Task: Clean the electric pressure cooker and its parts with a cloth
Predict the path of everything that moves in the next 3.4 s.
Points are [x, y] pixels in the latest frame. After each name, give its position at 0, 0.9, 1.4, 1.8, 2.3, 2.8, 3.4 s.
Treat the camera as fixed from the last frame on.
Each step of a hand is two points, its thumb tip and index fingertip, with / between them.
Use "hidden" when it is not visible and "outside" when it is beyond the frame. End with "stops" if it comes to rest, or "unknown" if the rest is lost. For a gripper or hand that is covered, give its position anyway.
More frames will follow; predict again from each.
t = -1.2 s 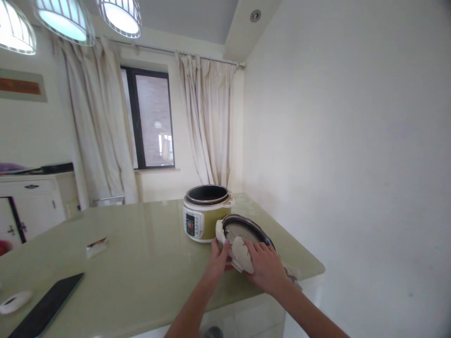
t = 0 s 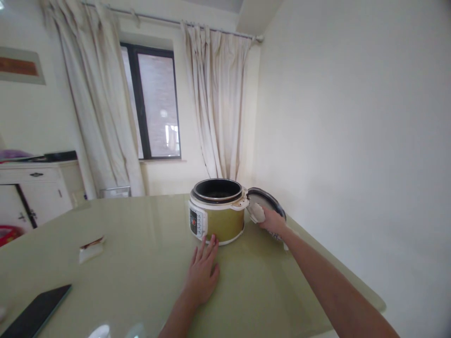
beige patterned cloth: [261, 217] [275, 210] [277, 228] [270, 257] stops
gold inner pot with black interior: [218, 192] [218, 192] [218, 192] [218, 192] [218, 192] [221, 187] [207, 240]
left hand: [211, 265]/[218, 239] [207, 263]/[218, 240] [207, 260]/[217, 239] [212, 246]/[219, 235] [225, 198]/[219, 201] [224, 182]/[219, 188] [195, 206]/[181, 220]
right hand: [261, 226]/[259, 210] [268, 203]/[274, 199] [280, 239]/[276, 217] [269, 270]/[258, 244] [267, 270]/[259, 244] [266, 267]/[260, 243] [269, 265]/[262, 242]

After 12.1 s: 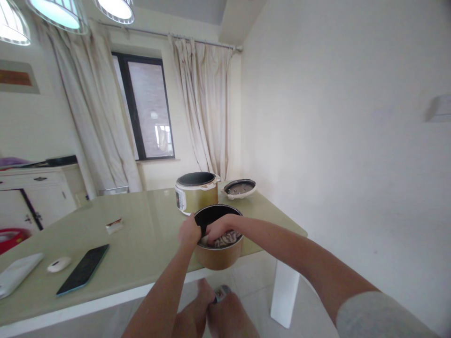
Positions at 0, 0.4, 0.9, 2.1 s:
beige patterned cloth: [223, 239] [213, 234] hidden [216, 232]
left hand: [194, 226]/[196, 218] [193, 221]/[196, 209] [207, 221]/[215, 217] [214, 231]/[219, 230]
right hand: [206, 245]/[205, 242] [209, 241]/[204, 231] unknown

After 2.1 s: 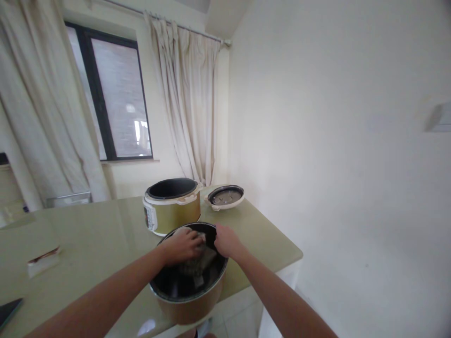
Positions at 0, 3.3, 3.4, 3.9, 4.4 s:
beige patterned cloth: [195, 258] [186, 270] [184, 272] [186, 262] [180, 271]
left hand: [193, 258]/[200, 255] [205, 254]/[205, 260] [203, 266]/[206, 262] [190, 278]/[200, 253] [201, 247]/[190, 268]

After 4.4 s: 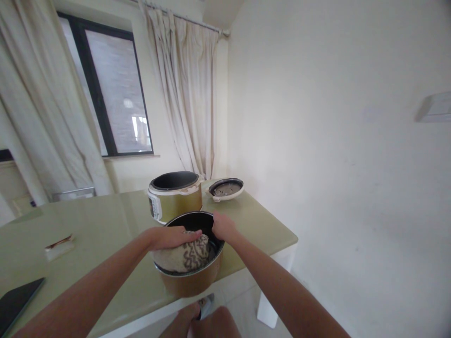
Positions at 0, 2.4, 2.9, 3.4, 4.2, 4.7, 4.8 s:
beige patterned cloth: [185, 253] [200, 216] [209, 252] [216, 257] [216, 235] [217, 229] [215, 227]
gold inner pot with black interior: [189, 255] [195, 255] [194, 253] [201, 257] [197, 249] [193, 246] [193, 246]
left hand: [204, 232]/[194, 252] [176, 219]/[177, 223] [171, 227]/[176, 220] [173, 231]/[179, 221] [174, 228]/[179, 220] [220, 252]/[216, 257] [224, 258]/[217, 266]
right hand: [215, 227]/[213, 220] [187, 226]/[185, 230] [193, 240]/[195, 236] [203, 238]/[201, 234] [212, 236]/[216, 225] [219, 234]/[222, 219] [222, 229]/[221, 216]

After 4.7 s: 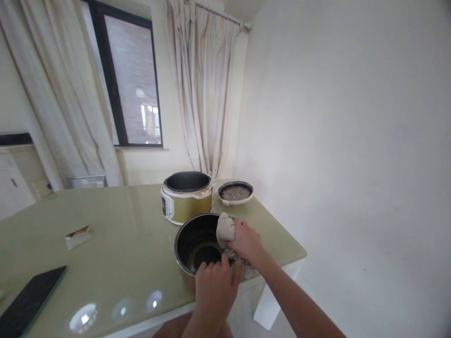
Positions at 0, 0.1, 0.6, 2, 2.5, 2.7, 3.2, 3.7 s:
beige patterned cloth: [228, 237] [226, 234] [217, 226] [230, 257] [228, 274] [233, 266] [235, 255] [239, 256]
gold inner pot with black interior: [205, 253] [205, 252] [194, 247] [192, 254] [193, 252] [200, 247] [197, 249] [204, 252]
left hand: [232, 263]/[226, 266] [235, 269]/[227, 274] [214, 268]/[212, 258] [199, 299]/[192, 287] [219, 258]/[218, 261] [220, 266]/[215, 267] [211, 273]/[212, 262] [214, 275]/[205, 278]
right hand: [230, 242]/[233, 226] [232, 237]/[231, 224] [217, 224]/[220, 216] [223, 228]/[221, 224] [230, 248]/[230, 236] [234, 239]/[233, 228] [230, 231]/[229, 226] [231, 227]/[230, 220]

